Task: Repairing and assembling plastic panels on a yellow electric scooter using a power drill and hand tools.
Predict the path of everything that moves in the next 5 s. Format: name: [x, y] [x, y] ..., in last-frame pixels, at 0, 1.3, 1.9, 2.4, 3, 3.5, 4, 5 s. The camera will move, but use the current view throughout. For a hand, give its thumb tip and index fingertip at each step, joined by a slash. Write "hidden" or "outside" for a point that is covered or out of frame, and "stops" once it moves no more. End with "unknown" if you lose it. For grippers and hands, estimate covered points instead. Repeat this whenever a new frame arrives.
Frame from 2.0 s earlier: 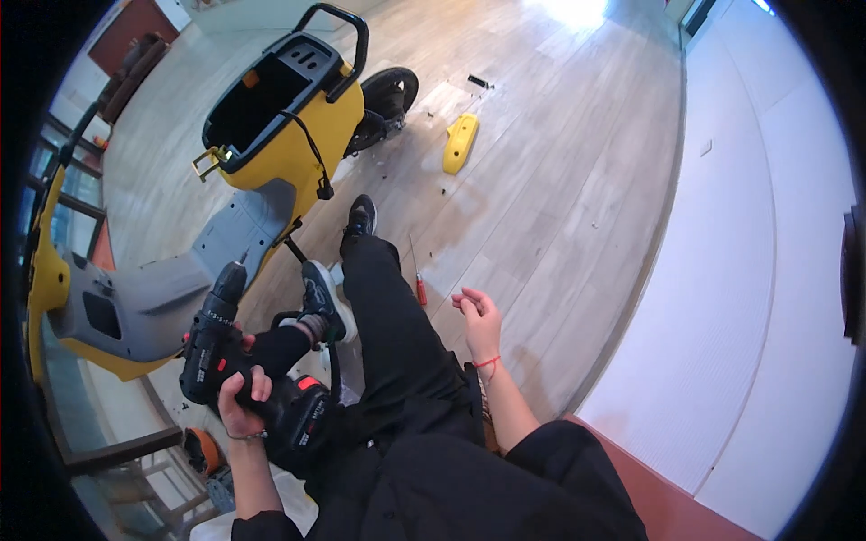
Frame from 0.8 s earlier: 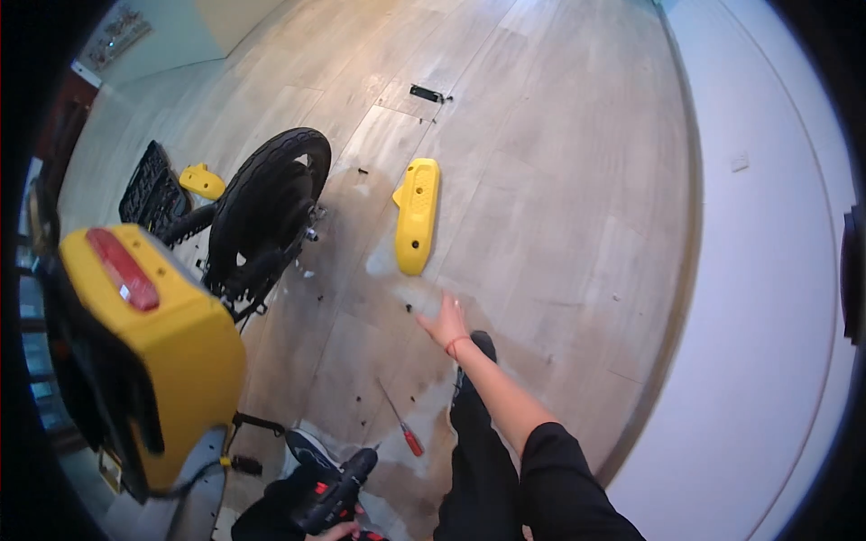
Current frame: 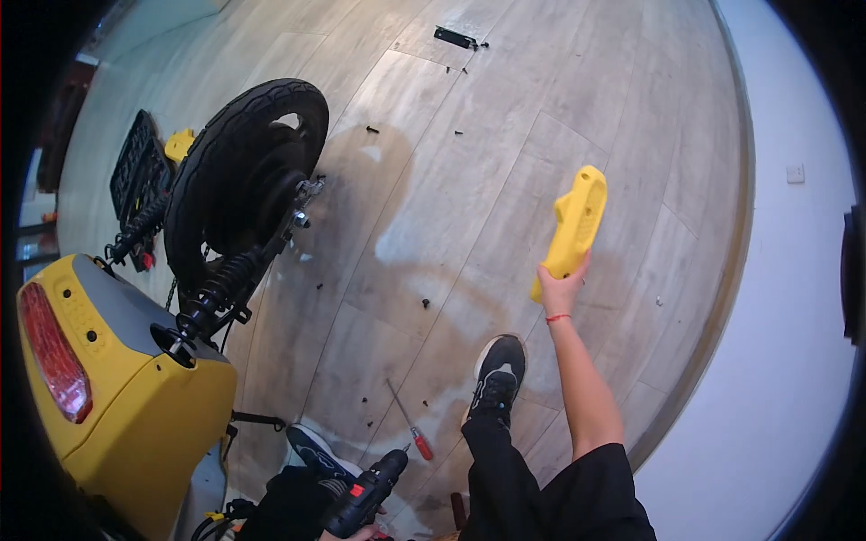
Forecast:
black cordless drill: [365, 498] [376, 517] [370, 538] outside outside outside outside outside
yellow plastic cover with holes: [574, 230] [472, 262] stops
left hand: [371, 529]/[368, 508] outside/[378, 520] outside/[372, 537] outside outside outside outside [403, 534]/outside
right hand: [539, 265]/[585, 247] [464, 390]/[463, 383] [489, 371]/[485, 366] [461, 491]/[460, 475] outside outside outside outside

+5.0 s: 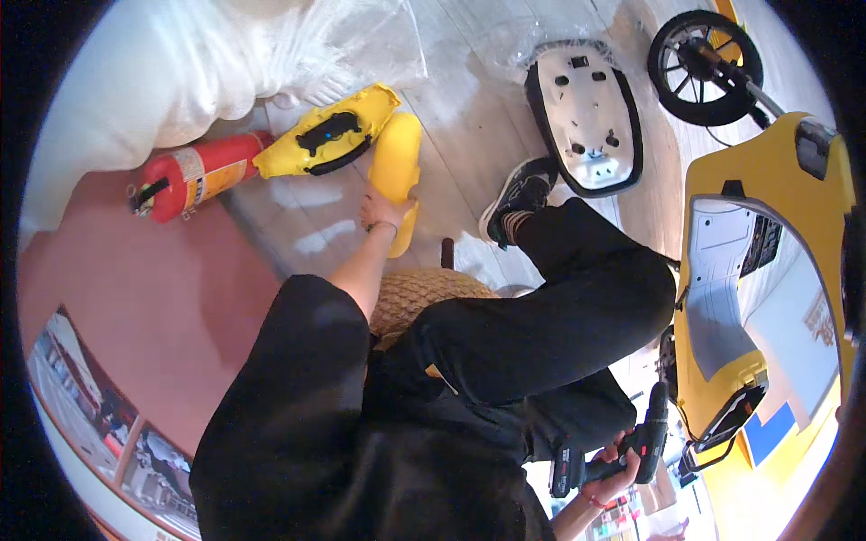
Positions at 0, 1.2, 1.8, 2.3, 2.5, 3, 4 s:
black cordless drill: [643, 444] [635, 430] [607, 436] [604, 425] [605, 406] [644, 338] [612, 344]
smooth yellow plastic fender: [395, 179] [368, 194] [354, 197] stops
left hand: [414, 204]/[370, 186] [355, 220]/[356, 180] [395, 217]/[397, 210] [407, 172]/[414, 150] [585, 180]/[581, 128] [512, 169]/[509, 153] [530, 127]/[543, 118]
right hand: [632, 450]/[632, 430] [625, 436]/[626, 417] [598, 447]/[591, 429] [593, 429]/[587, 415] [598, 412]/[596, 398] [637, 351]/[630, 334] [611, 358]/[591, 340]

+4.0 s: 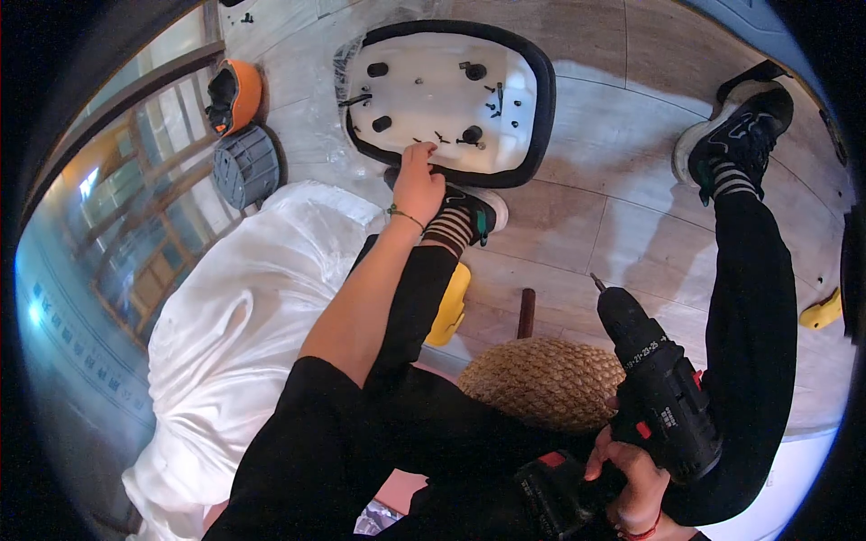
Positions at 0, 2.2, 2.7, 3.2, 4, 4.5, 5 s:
right hand: [616, 449]/[615, 405] [624, 442]/[626, 405] [616, 433]/[601, 444] [619, 433]/[610, 412] [629, 432]/[626, 400] [630, 428]/[627, 395] [616, 454]/[624, 411]

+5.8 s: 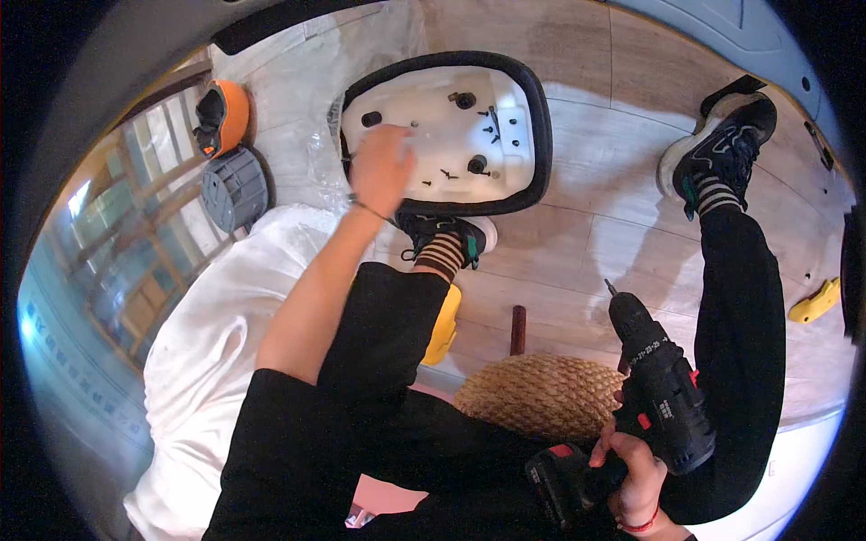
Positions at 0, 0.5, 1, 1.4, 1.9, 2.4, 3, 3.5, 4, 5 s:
black cordless drill: [662, 392] [663, 389] [661, 389] [645, 384] [606, 432] [696, 317] [751, 278] [750, 278] [722, 279] [719, 96]
small black screw: hidden hidden hidden hidden hidden [449, 84] [602, 59] [594, 61] [585, 59] outside
left hand: [413, 154]/[411, 137] [470, 152]/[465, 132] [499, 156]/[494, 147] [427, 149]/[424, 152] [391, 232]/[416, 217] [436, 95]/[449, 68] [569, 34]/[612, 50] [558, 38]/[594, 47] [558, 38]/[586, 50] [483, 0]/outside
right hand: [618, 443]/[618, 405] [616, 444]/[615, 414] [618, 433]/[614, 403] [602, 428]/[588, 426] [545, 501]/[545, 473] [630, 403]/[633, 364] [717, 362]/[694, 300] [715, 364]/[694, 302] [681, 358]/[687, 319] [722, 162]/[680, 144]

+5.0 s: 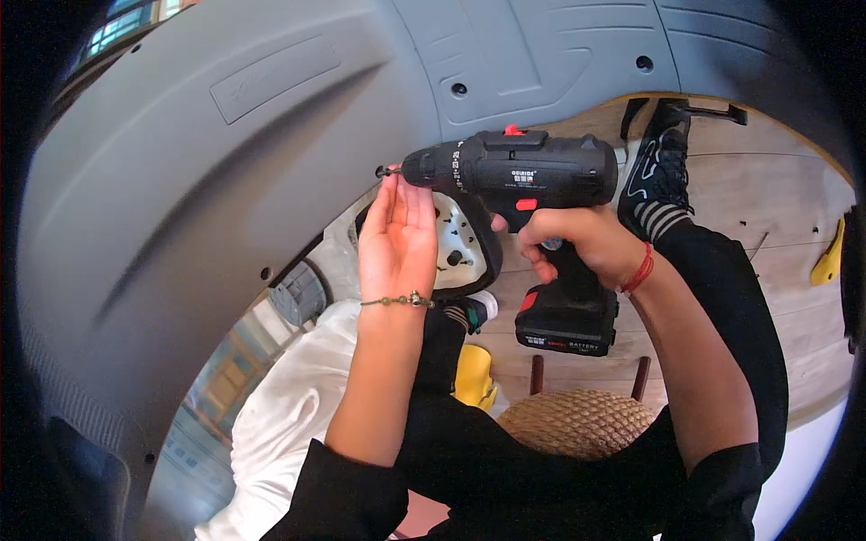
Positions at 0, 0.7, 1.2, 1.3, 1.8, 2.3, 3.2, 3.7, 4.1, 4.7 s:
black cordless drill: [530, 176] [516, 166] [521, 166] [520, 165] [520, 212] [516, 225] [516, 237] [522, 239] [510, 237] [502, 240]
small black screw: [384, 172] [386, 171] [392, 171] [390, 169] [368, 194] [366, 212] [369, 219] [374, 216] [366, 217] [380, 199]
left hand: [382, 186]/[391, 172] [378, 207]/[390, 183] [389, 224]/[394, 199] [389, 233]/[394, 207] [377, 265]/[383, 243] [390, 257]/[389, 231] [397, 239]/[364, 217] unknown
right hand: [531, 233]/[509, 231] [525, 222]/[504, 221] [534, 214]/[525, 225] [535, 216]/[516, 218] [530, 247]/[525, 237] [514, 246]/[511, 234] [513, 244]/[508, 241] [518, 250]/[515, 247] [494, 264]/[496, 245] [525, 240]/[506, 213]

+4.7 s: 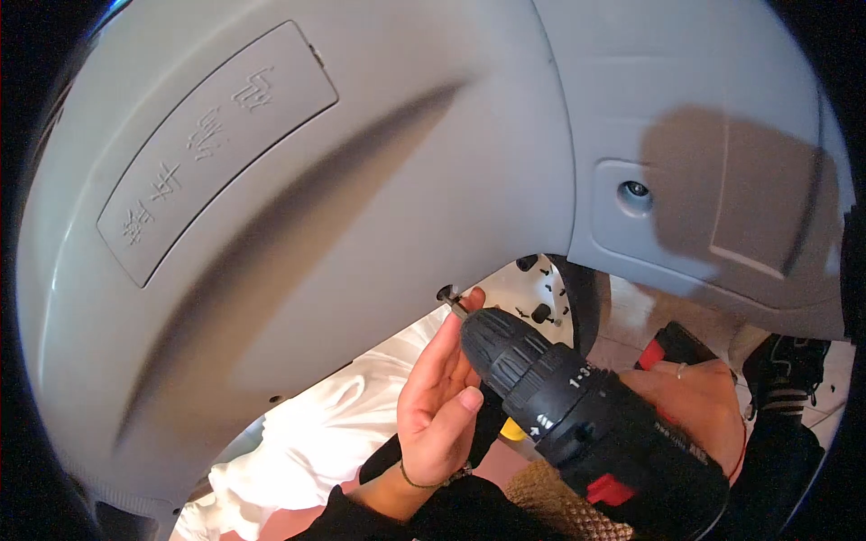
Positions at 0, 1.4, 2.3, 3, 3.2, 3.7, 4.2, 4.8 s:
black cordless drill: [595, 430] [614, 408] [609, 391] outside outside [640, 524] [646, 502] [645, 505]
small black screw: [451, 298] [473, 281] [472, 267] hidden hidden hidden hidden hidden
left hand: [481, 394]/[454, 305] [426, 334]/[418, 293] [396, 351]/[391, 289] outside outside outside outside outside
right hand: [621, 443]/[619, 387] [615, 429]/[630, 407] [597, 421]/[609, 370] outside outside [611, 524]/[618, 506] [619, 498]/[623, 486] [621, 501]/[625, 490]

